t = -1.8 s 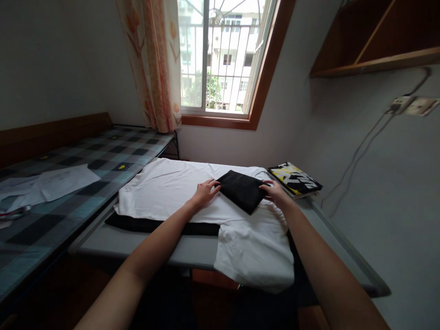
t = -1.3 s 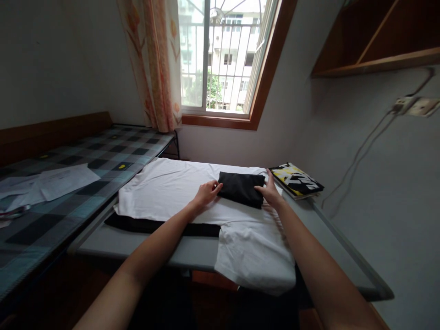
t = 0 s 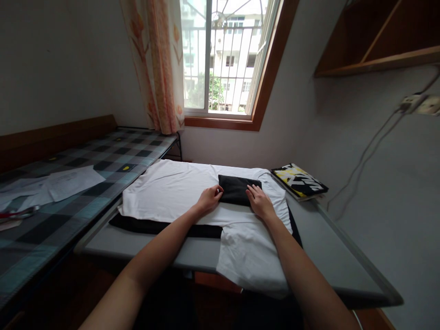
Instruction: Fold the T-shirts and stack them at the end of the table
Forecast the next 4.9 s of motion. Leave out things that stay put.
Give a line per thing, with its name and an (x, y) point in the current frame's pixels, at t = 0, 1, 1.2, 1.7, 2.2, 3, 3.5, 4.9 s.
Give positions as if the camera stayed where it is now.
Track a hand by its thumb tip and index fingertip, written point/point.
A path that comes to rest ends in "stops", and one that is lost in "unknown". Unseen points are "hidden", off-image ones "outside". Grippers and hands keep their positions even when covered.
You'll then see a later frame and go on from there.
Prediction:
left hand: (221, 194)/(223, 193) (223, 181)/(222, 179) (224, 181)/(222, 181) (222, 178)/(221, 177) (223, 185)/(223, 181) (222, 185)/(223, 181) (222, 182)/(223, 178) (235, 191)/(234, 181)
right hand: (247, 191)/(247, 186) (256, 189)/(256, 186) (255, 189)/(256, 187) (255, 189)/(256, 186) (254, 187)/(260, 181) (254, 186)/(259, 181) (261, 184)/(256, 183) (243, 190)/(244, 182)

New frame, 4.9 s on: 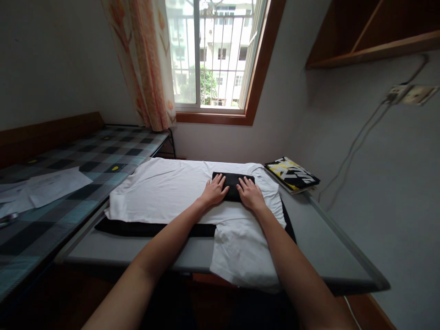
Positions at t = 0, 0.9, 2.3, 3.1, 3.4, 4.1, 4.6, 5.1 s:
folded black T-shirt: (233, 186) (234, 185) (236, 183) (237, 199) stops
left hand: (229, 188)/(228, 177) (236, 202)/(238, 196) (215, 186)/(220, 183) (217, 183)/(217, 182) (225, 187)/(231, 181) (230, 194)/(227, 182) (228, 192)/(226, 182) (223, 188)/(223, 182)
right hand: (237, 186)/(238, 178) (250, 189)/(245, 188) (258, 195)/(252, 186) (254, 184)/(255, 187) (253, 183)/(248, 181) (241, 189)/(247, 183) (248, 188)/(248, 186) (254, 188)/(252, 186)

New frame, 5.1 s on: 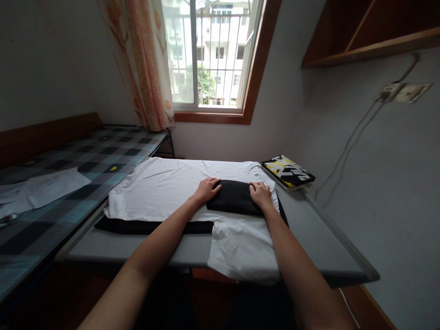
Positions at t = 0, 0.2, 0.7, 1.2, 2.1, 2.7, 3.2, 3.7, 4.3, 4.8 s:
folded black T-shirt: (234, 198) (235, 198) (235, 199) (235, 199) (280, 134) (291, 167) stops
left hand: (221, 186)/(221, 180) (220, 185)/(221, 181) (217, 183)/(220, 181) (216, 183)/(218, 181) (254, 132)/(258, 131) (266, 167)/(268, 163) (268, 165)/(269, 162) (267, 167)/(268, 165) (256, 175)/(259, 165) (188, 188)/(191, 181)
right hand: (251, 186)/(249, 184) (251, 186)/(250, 185) (250, 185)/(248, 186) (248, 184)/(247, 185) (300, 141)/(298, 134) (295, 184)/(291, 178) (293, 184)/(288, 176) (298, 185)/(292, 179) (295, 186)/(291, 181) (285, 183)/(283, 182)

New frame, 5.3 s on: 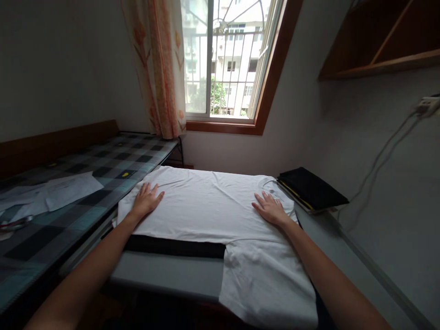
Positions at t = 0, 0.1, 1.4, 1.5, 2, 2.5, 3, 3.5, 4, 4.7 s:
left hand: (162, 193)/(156, 185) (163, 194)/(157, 186) (130, 200)/(125, 201) (130, 200)/(125, 201) (121, 200)/(109, 208) (158, 200)/(154, 199) (221, 216)/(223, 205) (219, 219)/(222, 212) (224, 246)/(228, 241) (229, 263)/(241, 249)
right hand: (253, 202)/(255, 194) (252, 204)/(255, 195) (260, 206)/(258, 199) (260, 206)/(258, 199) (260, 206)/(258, 199) (258, 206)/(258, 199) (264, 205)/(267, 196) (279, 198)/(276, 198) (278, 201)/(275, 201) (277, 202)/(274, 202)

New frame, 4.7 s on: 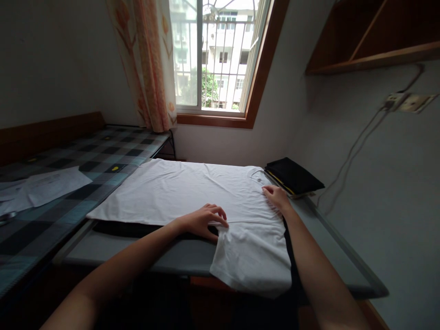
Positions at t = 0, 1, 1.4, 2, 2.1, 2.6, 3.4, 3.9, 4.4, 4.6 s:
white T-shirt: (206, 198) (202, 194) (200, 194) stops
left hand: (219, 243)/(230, 230) (222, 212)/(224, 210) (214, 200)/(210, 209) (215, 198)/(214, 196) (217, 204)/(218, 195) (218, 205)/(219, 202) (221, 214)/(222, 204) (219, 216)/(220, 212) (222, 210)/(222, 199) (220, 203)/(220, 196)
right hand: (263, 190)/(261, 190) (268, 215)/(257, 203) (264, 225)/(255, 214) (259, 200)/(262, 206) (260, 200)/(262, 207) (259, 199)/(252, 196) (261, 206)/(259, 205) (268, 219)/(262, 208) (260, 201)/(259, 200) (250, 193)/(251, 190)

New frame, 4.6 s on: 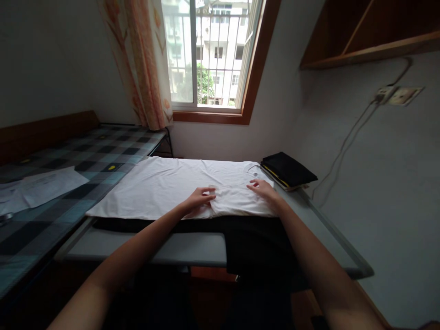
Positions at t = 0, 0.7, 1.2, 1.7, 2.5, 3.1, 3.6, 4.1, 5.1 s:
left hand: (218, 197)/(217, 191) (214, 200)/(217, 191) (217, 200)/(215, 194) (220, 205)/(220, 203) (216, 206)/(216, 192) (216, 206)/(216, 193) (217, 205)/(213, 190) (217, 203)/(213, 189) (223, 215)/(225, 217)
right hand: (247, 187)/(248, 184) (245, 182)/(245, 179) (259, 199)/(266, 206) (258, 200)/(260, 193) (258, 200)/(257, 198) (243, 186)/(242, 184) (239, 179)/(236, 177) (232, 200)/(228, 199) (267, 218)/(262, 211)

